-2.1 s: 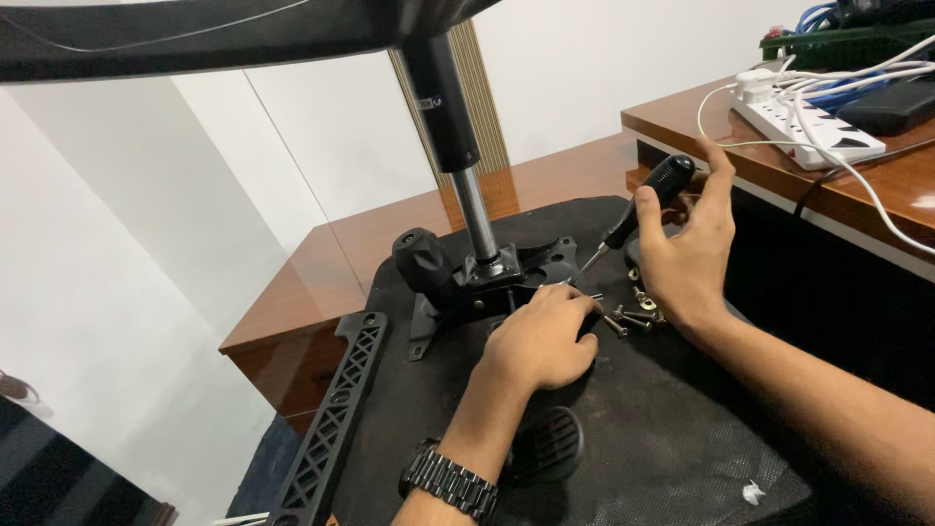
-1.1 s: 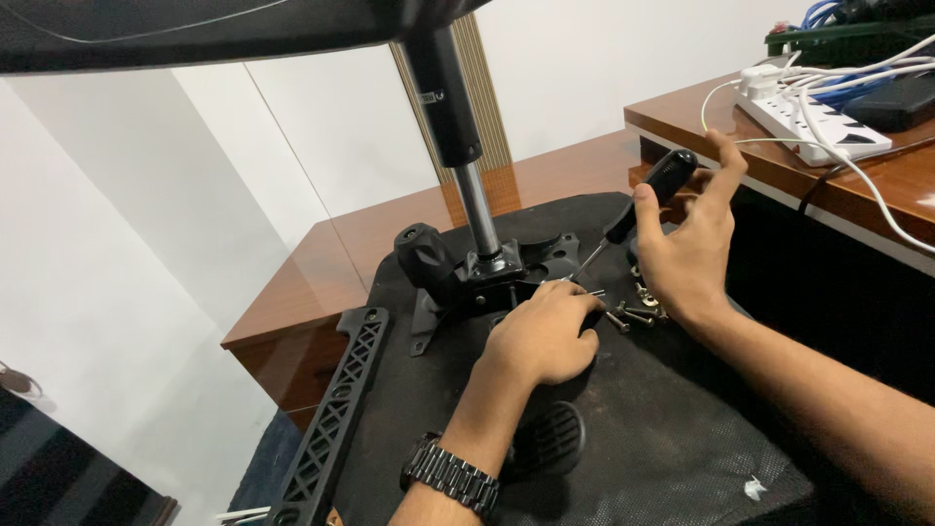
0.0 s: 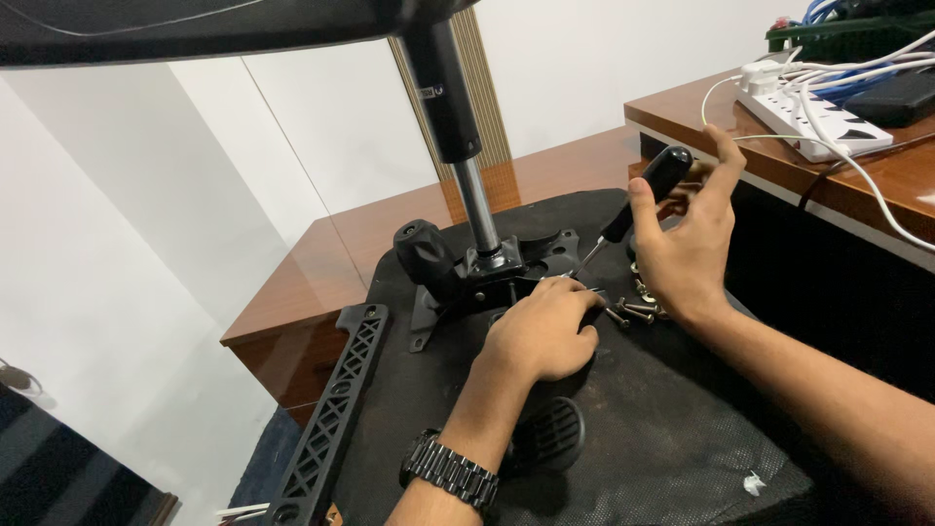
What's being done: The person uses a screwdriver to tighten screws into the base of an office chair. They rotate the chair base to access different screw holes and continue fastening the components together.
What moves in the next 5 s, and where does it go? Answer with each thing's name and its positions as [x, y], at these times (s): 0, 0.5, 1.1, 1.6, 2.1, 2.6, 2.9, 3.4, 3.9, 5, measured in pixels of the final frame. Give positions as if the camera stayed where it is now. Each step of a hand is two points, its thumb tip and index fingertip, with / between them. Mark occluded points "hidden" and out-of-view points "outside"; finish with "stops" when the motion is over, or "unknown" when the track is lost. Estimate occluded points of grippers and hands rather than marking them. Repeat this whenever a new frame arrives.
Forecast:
black-handled screwdriver: [628, 213] [621, 215] [556, 233] [589, 223] [588, 223] [588, 224] [599, 226] [647, 218] [659, 228] [657, 226]
left hand: [586, 331]/[597, 299] [587, 332]/[596, 299] [591, 332]/[581, 302] [581, 288]/[564, 271] [573, 237]/[549, 182] [580, 240]/[577, 180] [581, 262]/[564, 183] [567, 328]/[573, 293] [574, 330]/[578, 289] [575, 328]/[540, 248]
right hand: [639, 186]/[707, 134] [620, 193]/[674, 126] [572, 257]/[546, 190] [584, 232]/[599, 167] [586, 231]/[591, 176] [576, 240]/[599, 187] [618, 215]/[611, 168] [659, 186]/[703, 151] [709, 194]/[714, 190] [683, 197]/[711, 186]

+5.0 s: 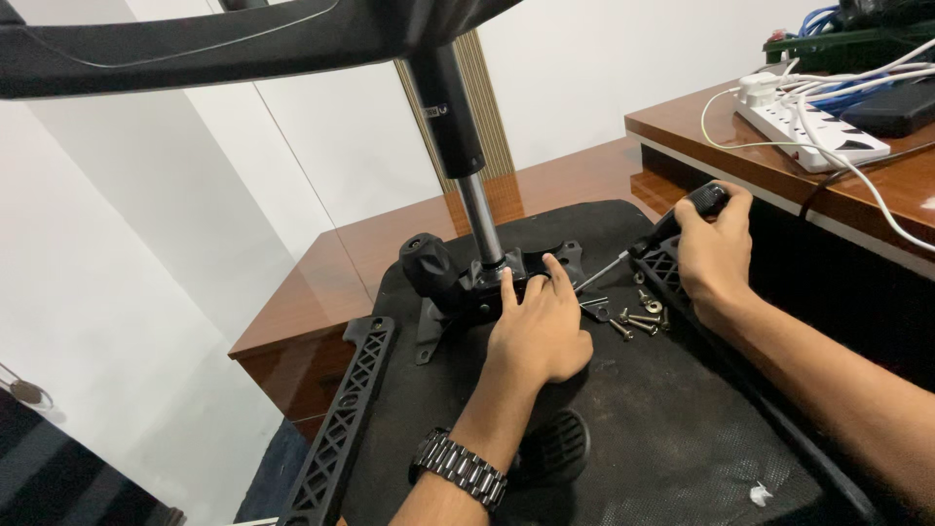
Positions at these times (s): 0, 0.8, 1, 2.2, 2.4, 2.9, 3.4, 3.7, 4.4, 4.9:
black-handled screwdriver: [656, 235] [654, 237] [649, 229] [625, 200] [611, 211] [627, 217] [623, 213] [621, 210] [623, 216] [619, 219]
left hand: [577, 336]/[541, 258] [573, 339]/[545, 263] [573, 341]/[546, 264] [578, 345]/[573, 297] stops
right hand: [681, 207]/[709, 196] [671, 210]/[710, 203] [669, 205]/[716, 172] [630, 198]/[658, 162] [613, 204]/[635, 169] [644, 184]/[665, 171] [640, 186]/[658, 178] [646, 198]/[662, 172] [636, 188]/[654, 176] [636, 191]/[650, 180]

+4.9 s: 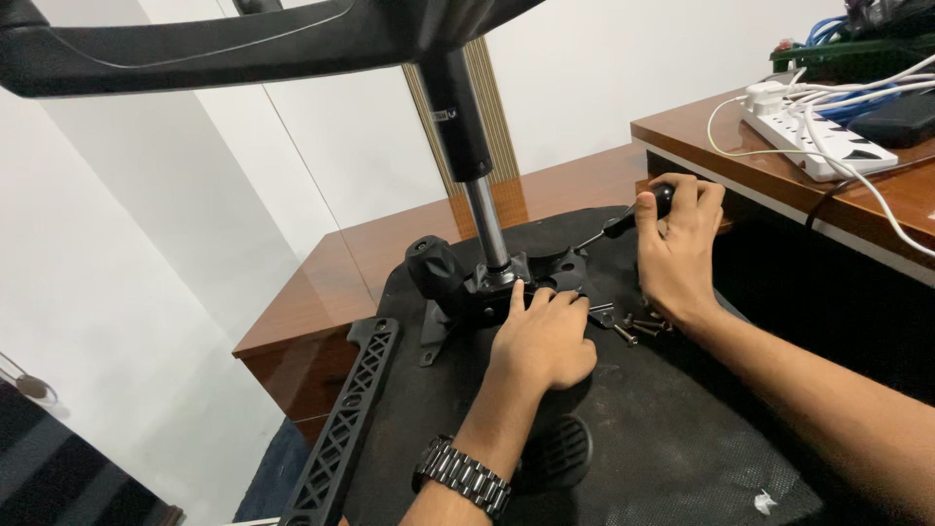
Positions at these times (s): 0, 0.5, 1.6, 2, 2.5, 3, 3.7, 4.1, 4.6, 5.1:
right hand: [643, 195]/[657, 184] [631, 198]/[646, 181] [636, 210]/[649, 191] [635, 206]/[650, 190] [628, 208]/[648, 194] [633, 203]/[650, 188] [644, 201]/[659, 168] [636, 207]/[667, 170] [658, 198]/[684, 164] [642, 202]/[671, 168]

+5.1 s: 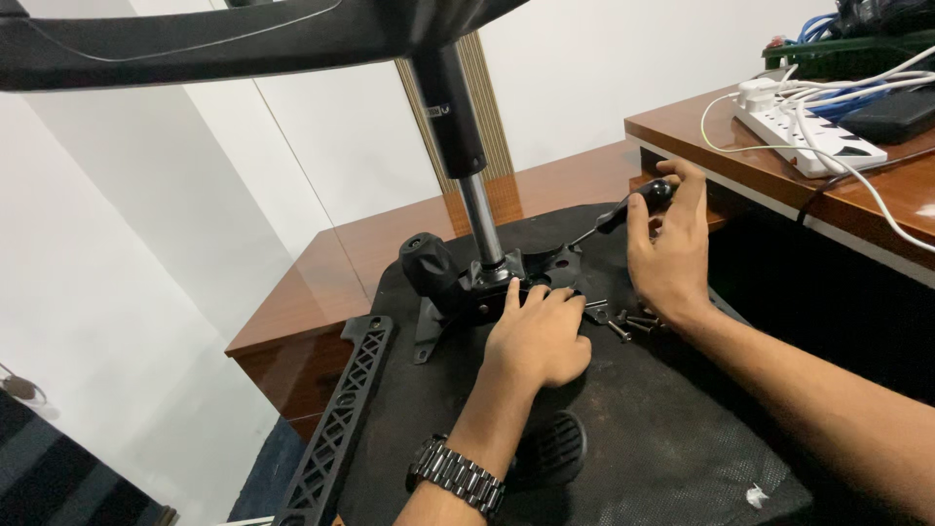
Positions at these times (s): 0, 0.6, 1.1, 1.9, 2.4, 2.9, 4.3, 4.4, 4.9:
right hand: [636, 201]/[665, 167] [635, 204]/[656, 168] [650, 194]/[666, 160] [641, 194]/[666, 171] [644, 196]/[676, 158] [651, 195]/[687, 153] [647, 186]/[662, 182] [640, 190]/[663, 177] [637, 189]/[664, 174]

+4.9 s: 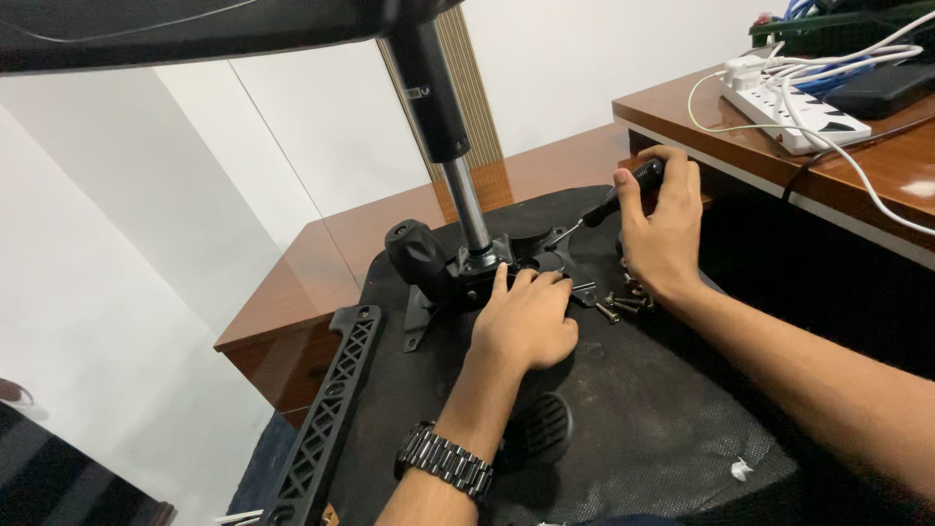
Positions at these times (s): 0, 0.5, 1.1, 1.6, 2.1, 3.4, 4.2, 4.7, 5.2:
right hand: [620, 170]/[646, 153] [618, 166]/[644, 158] [626, 181]/[660, 146] [639, 172]/[662, 143] [632, 174]/[655, 140] [624, 174]/[646, 164] [638, 165]/[641, 141] [625, 178]/[638, 144] [621, 197]/[640, 158]

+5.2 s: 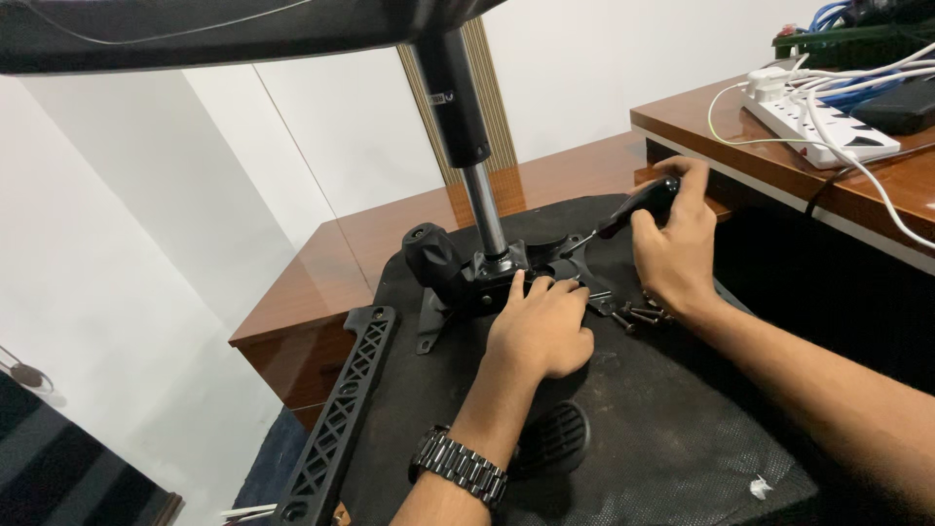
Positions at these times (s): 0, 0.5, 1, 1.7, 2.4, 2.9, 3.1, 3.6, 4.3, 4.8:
right hand: [644, 208]/[665, 169] [664, 193]/[662, 171] [651, 182]/[667, 161] [642, 176]/[657, 174] [645, 182]/[668, 158] [647, 184]/[676, 157] [655, 188]/[664, 178] [663, 186]/[673, 156] [646, 195]/[666, 172] [655, 192]/[667, 161]

